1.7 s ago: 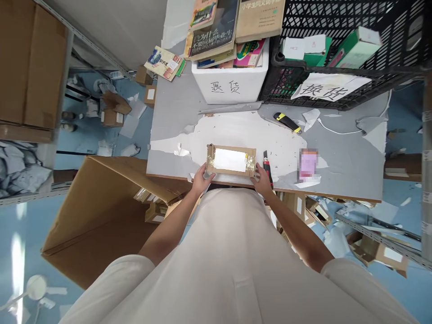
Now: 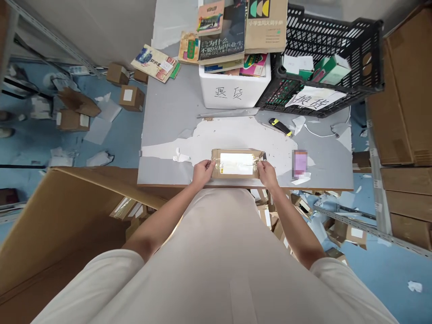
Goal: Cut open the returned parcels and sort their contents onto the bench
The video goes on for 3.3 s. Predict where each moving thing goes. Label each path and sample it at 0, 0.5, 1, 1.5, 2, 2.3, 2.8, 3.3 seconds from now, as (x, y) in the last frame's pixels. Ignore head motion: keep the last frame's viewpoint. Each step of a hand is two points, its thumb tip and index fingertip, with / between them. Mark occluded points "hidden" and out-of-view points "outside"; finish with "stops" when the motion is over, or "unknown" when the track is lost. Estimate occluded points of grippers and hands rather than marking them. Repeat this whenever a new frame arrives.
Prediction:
red and black utility knife: (264, 157) (266, 166) (268, 151) (235, 161) (234, 164) (235, 164) (240, 164) (272, 170)
left hand: (215, 163)/(214, 168) (223, 167)/(213, 157) (225, 176)/(230, 170) (219, 174)/(228, 168) stops
right hand: (257, 162)/(256, 169) (263, 174)/(270, 169) (265, 164)/(267, 149) (249, 163)/(229, 159) (245, 164)/(225, 157) (246, 165)/(226, 159) (250, 166)/(231, 160) (286, 173)/(265, 165)

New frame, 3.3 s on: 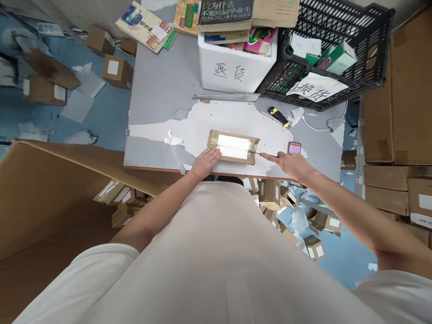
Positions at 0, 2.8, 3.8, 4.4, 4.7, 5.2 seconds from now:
small brown cardboard parcel: (233, 147) (227, 135) (230, 133) stops
red and black utility knife: (269, 157) hidden (265, 126) (260, 142) (259, 145) (269, 148)
left hand: (214, 160)/(223, 155) (214, 148)/(212, 135) (213, 149)/(203, 137) (235, 150)/(225, 118) (235, 147)/(224, 116) (229, 147)/(214, 114)

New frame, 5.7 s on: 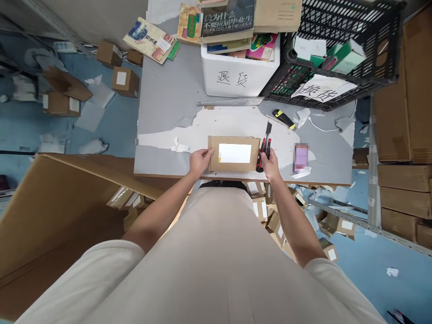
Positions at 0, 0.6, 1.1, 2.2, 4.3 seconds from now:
small brown cardboard parcel: (234, 154) (233, 151) (237, 154) (237, 153) (242, 148)
red and black utility knife: (265, 148) (260, 164) (269, 150) (241, 158) (267, 192)
left hand: (213, 150)/(211, 155) (218, 172)/(213, 155) (216, 153)/(215, 156) (227, 168)/(230, 165) (240, 163)/(234, 133)
right hand: (263, 153)/(263, 150) (258, 166)/(258, 165) (265, 158)/(265, 154) (251, 162)/(234, 154) (275, 195)/(270, 181)

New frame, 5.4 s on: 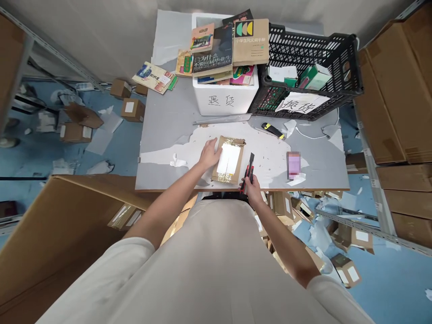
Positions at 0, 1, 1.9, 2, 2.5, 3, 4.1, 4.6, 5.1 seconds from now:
red and black utility knife: (248, 173) hidden (249, 159) (249, 160) (246, 156) (242, 152) (262, 168) (267, 160) (271, 147)
left hand: (220, 149)/(217, 140) (214, 164)/(201, 155) (227, 171)/(220, 143) (228, 171)/(220, 143) (227, 171)/(220, 143) (230, 168)/(220, 143) (231, 168)/(219, 143) (233, 178)/(230, 163) (230, 179)/(228, 163)

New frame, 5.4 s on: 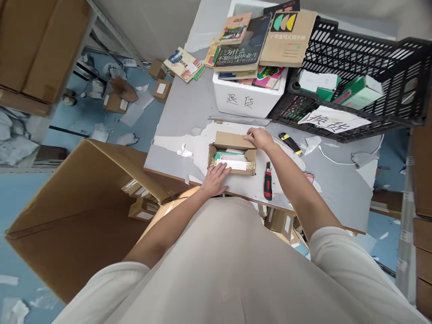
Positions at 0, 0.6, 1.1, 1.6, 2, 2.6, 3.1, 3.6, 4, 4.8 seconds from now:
small brown cardboard parcel: (232, 157) (233, 157) (231, 161) (238, 158) (236, 155) (235, 159) (237, 154) (236, 153) (236, 152) (241, 134)
green and white product box: (231, 156) (231, 156) (231, 156) (231, 156) (231, 156) (231, 156) (231, 156) (236, 154) (231, 151) (271, 133)
left hand: (227, 187)/(230, 169) (214, 172)/(219, 144) (213, 166)/(219, 146) (227, 157)/(227, 139) (215, 146)/(219, 131) (216, 170)/(222, 137) (216, 165)/(231, 133) (214, 165)/(225, 129) (215, 164)/(224, 128) (223, 149)/(232, 118)
right hand: (245, 136)/(246, 135) (247, 170)/(242, 162) (246, 174)/(242, 170) (243, 167)/(245, 161) (262, 171)/(259, 164) (259, 171)/(260, 161) (259, 170)/(260, 161) (220, 157)/(218, 145) (223, 157)/(221, 141) (273, 151)/(285, 135)

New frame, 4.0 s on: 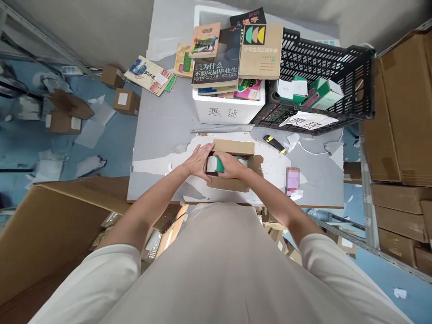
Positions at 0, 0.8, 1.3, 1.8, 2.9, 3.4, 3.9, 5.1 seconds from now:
small brown cardboard parcel: (231, 167) (232, 150) (235, 159) stops
green and white product box: (224, 165) (267, 149) (234, 187) (231, 190) (233, 182) (236, 181) (233, 183) hidden
pink thermos bottle: hidden hidden hidden hidden hidden (234, 188) (230, 187) (247, 172)
left hand: (212, 182)/(214, 144) (216, 164)/(219, 131) (220, 180)/(221, 159) (233, 203)/(225, 183) (236, 191)/(231, 171) (229, 187)/(237, 175) (234, 195)/(233, 175) (249, 206)/(241, 173)
right hand: (218, 173)/(213, 157) (275, 170)/(283, 154) (237, 198)/(237, 191) (240, 198)/(238, 189) (245, 177)/(242, 167) (247, 192)/(241, 193) (231, 192)/(236, 187) (280, 182)/(265, 160)

